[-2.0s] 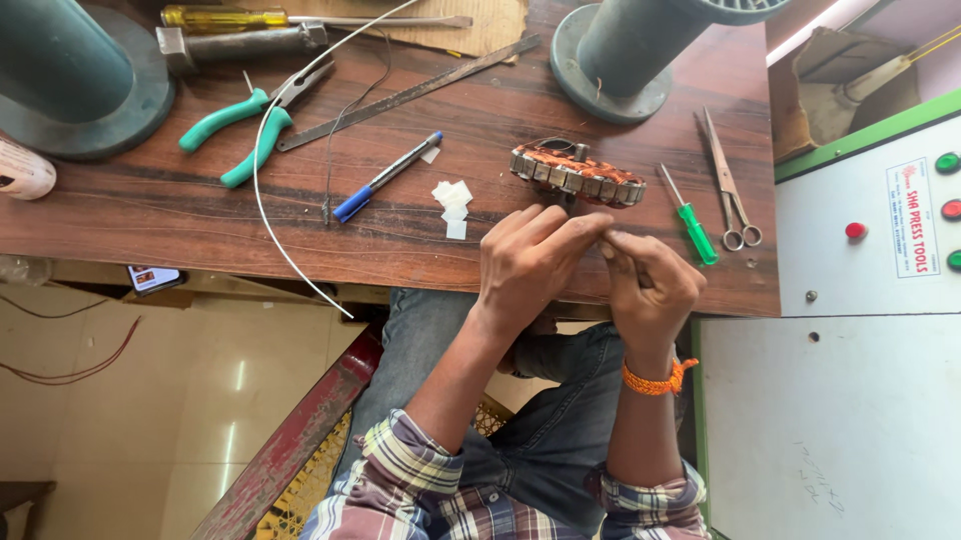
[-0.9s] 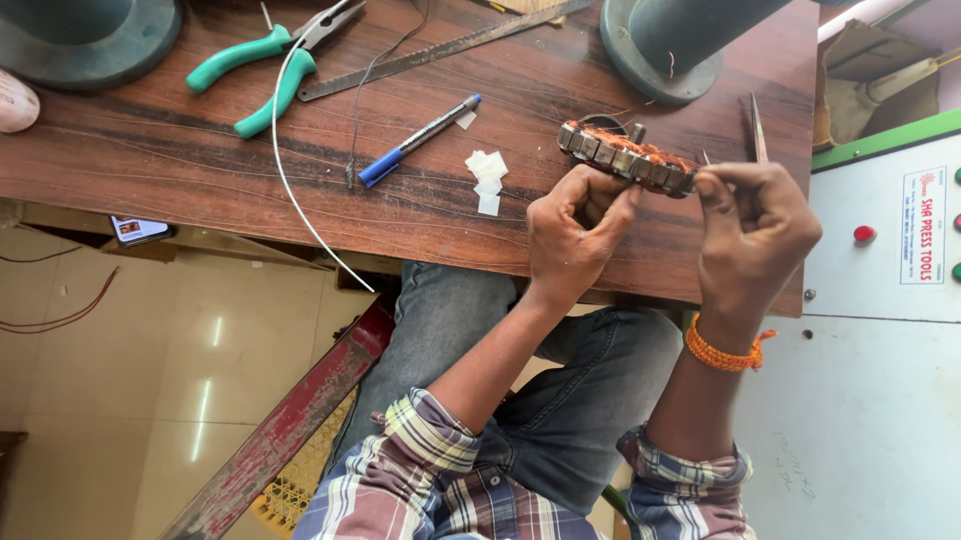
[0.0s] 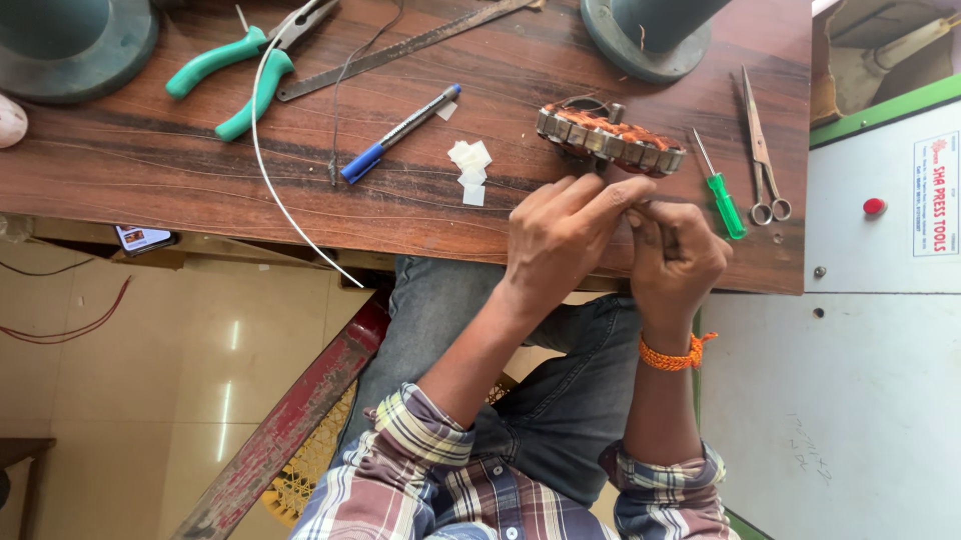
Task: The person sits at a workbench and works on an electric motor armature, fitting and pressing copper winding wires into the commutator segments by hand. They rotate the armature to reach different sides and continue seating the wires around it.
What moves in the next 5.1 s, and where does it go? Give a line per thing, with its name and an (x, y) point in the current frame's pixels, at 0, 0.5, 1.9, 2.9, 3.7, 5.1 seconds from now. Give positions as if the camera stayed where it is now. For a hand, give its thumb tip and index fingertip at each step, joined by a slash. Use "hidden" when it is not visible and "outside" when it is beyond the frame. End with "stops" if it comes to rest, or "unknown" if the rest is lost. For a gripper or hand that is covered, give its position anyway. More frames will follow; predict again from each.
left hand: (619, 202)/(640, 178) (614, 178)/(606, 180) (626, 181)/(618, 175) (621, 174)/(615, 183) (625, 191)/(618, 184) (622, 173)/(615, 179)
right hand: (639, 207)/(644, 212) (654, 169)/(666, 167) (647, 191)/(658, 196) (660, 123)/(669, 124) (669, 188)/(678, 193) (689, 150)/(709, 168)

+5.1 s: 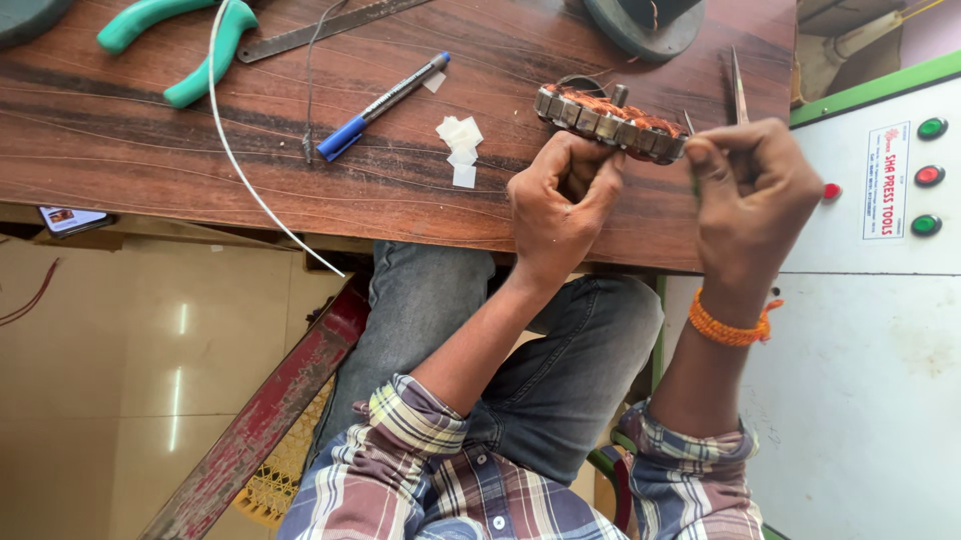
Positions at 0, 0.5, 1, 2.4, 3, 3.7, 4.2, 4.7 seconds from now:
left hand: (614, 156)/(607, 161) (639, 195)/(651, 171) (638, 185)/(634, 176) (630, 186)/(651, 163) (620, 160)/(615, 165) (611, 162)/(600, 174) (616, 190)/(640, 164) (607, 165)/(598, 169)
right hand: (683, 134)/(701, 152) (646, 193)/(659, 202) (678, 195)/(692, 198) (651, 186)/(659, 194) (662, 109)/(679, 125) (665, 163)/(683, 176) (634, 194)/(641, 198) (657, 135)/(670, 145)

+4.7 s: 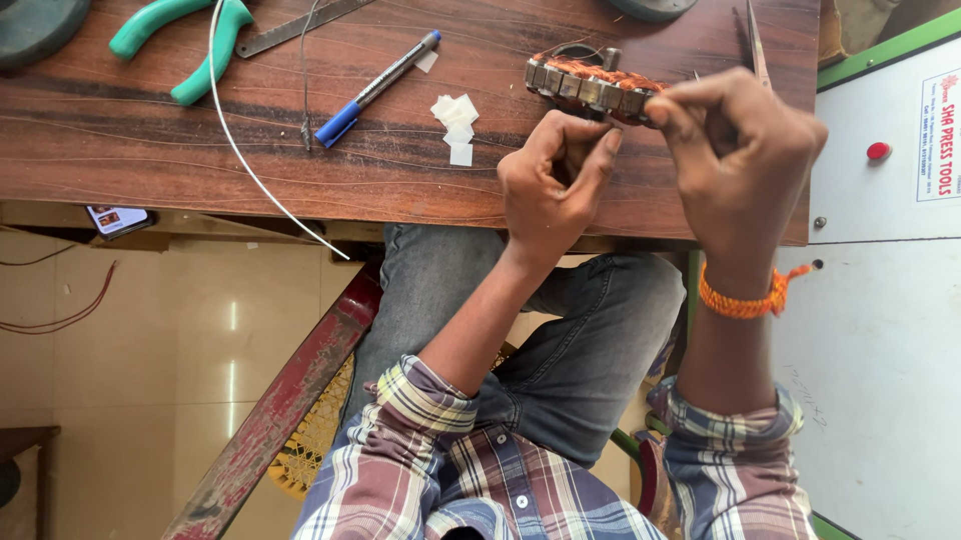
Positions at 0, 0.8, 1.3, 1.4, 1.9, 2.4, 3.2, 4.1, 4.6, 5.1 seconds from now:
left hand: (611, 135)/(602, 139) (621, 133)/(615, 138) (621, 130)/(615, 125) (622, 134)/(616, 125) (622, 160)/(638, 132) (619, 146)/(613, 132) (610, 133)/(604, 127) (618, 145)/(631, 123) (626, 147)/(618, 139) (607, 123)/(598, 136)
right hand: (661, 98)/(676, 108) (690, 107)/(699, 108) (666, 138)/(669, 132) (657, 143)/(661, 135) (629, 184)/(632, 172) (664, 169)/(670, 160) (666, 58)/(680, 59) (641, 157)/(641, 149) (659, 167)/(668, 159) (645, 44)/(655, 47)

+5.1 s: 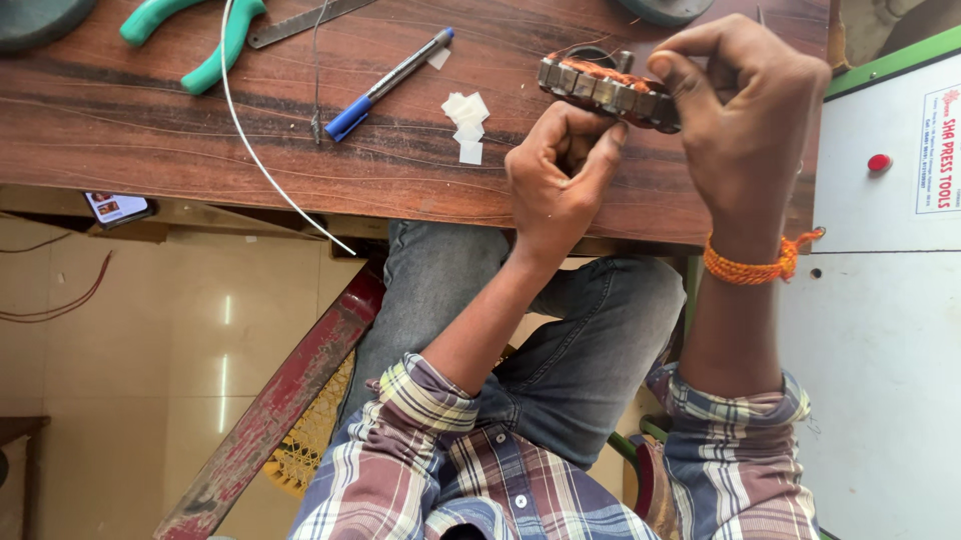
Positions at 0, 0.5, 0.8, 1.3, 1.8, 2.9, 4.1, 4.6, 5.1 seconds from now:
left hand: (616, 126)/(606, 138) (627, 133)/(621, 139) (628, 133)/(622, 131) (641, 159)/(644, 141) (621, 130)/(611, 142) (630, 146)/(631, 129) (628, 130)/(620, 138) (623, 138)/(616, 141) (627, 174)/(649, 147)
right hand: (658, 48)/(668, 51) (691, 126)/(704, 132) (655, 146)/(668, 158) (673, 169)/(683, 165) (662, 74)/(674, 74) (662, 147)/(665, 160) (694, 70)/(709, 82) (668, 146)/(678, 154) (647, 178)/(654, 182)

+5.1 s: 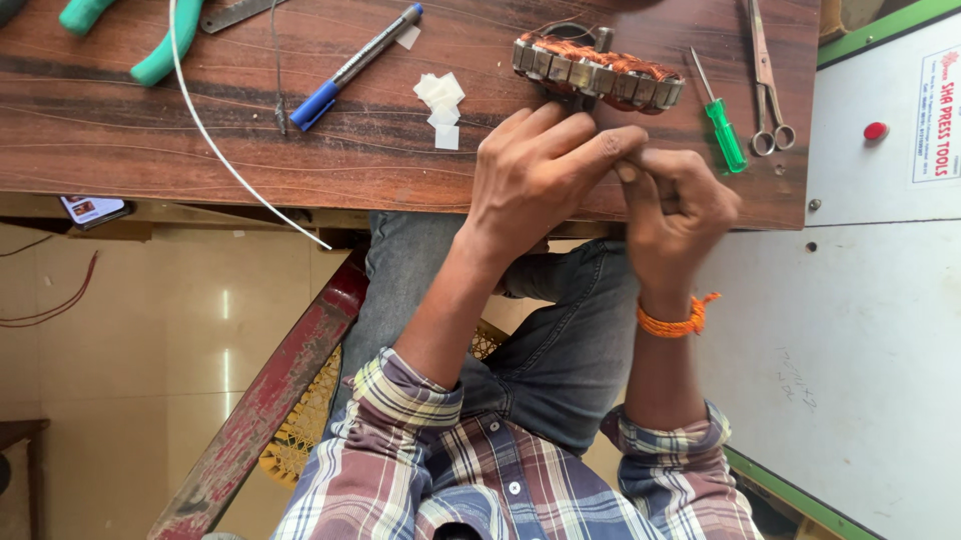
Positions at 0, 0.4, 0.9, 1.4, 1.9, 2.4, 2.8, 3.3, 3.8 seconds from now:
left hand: (613, 153)/(634, 124) (615, 130)/(612, 114) (607, 115)/(600, 123) (609, 116)/(603, 122) (625, 152)/(642, 120) (601, 125)/(594, 130) (608, 110)/(602, 120) (608, 115)/(600, 119) (617, 147)/(632, 132)
right hand: (634, 156)/(641, 161) (650, 100)/(666, 115) (650, 31)/(669, 37) (671, 110)/(688, 123) (639, 159)/(649, 164) (643, 69)/(654, 79) (661, 28)/(682, 43) (662, 113)/(678, 125) (634, 148)/(643, 160)

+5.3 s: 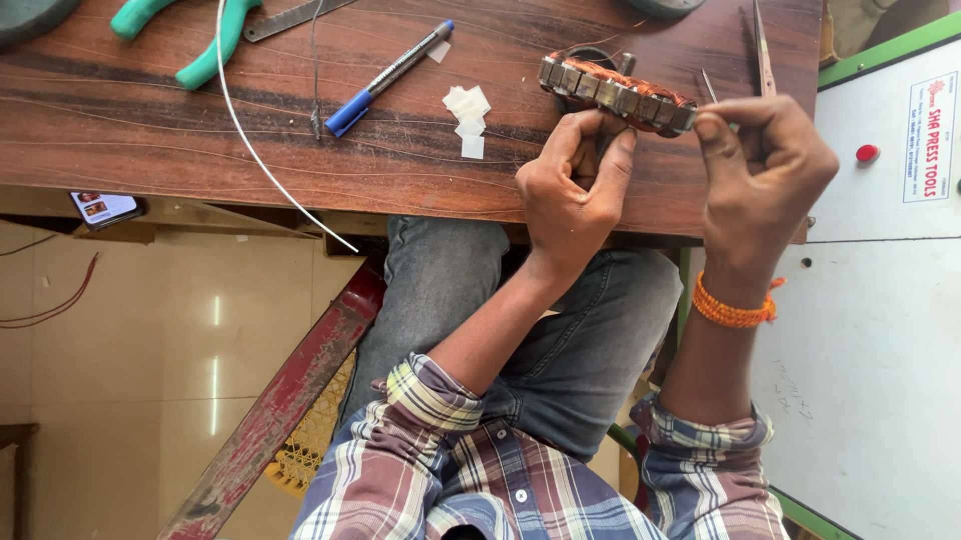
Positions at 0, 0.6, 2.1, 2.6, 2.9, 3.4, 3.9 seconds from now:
copper-wound motor armature: (617, 94) (619, 93) (620, 93) (631, 78) (624, 73) (618, 90) (611, 90)
left hand: (625, 134)/(617, 123) (633, 153)/(649, 128) (623, 130)/(617, 118) (637, 122)/(622, 107) (657, 153)/(678, 124) (627, 145)/(620, 122) (621, 136)/(617, 130)
right hand: (699, 112)/(707, 126) (654, 160)/(658, 159) (676, 125)/(691, 139) (674, 131)/(676, 140) (668, 146)/(665, 138) (672, 159)/(687, 156) (660, 49)/(673, 54)

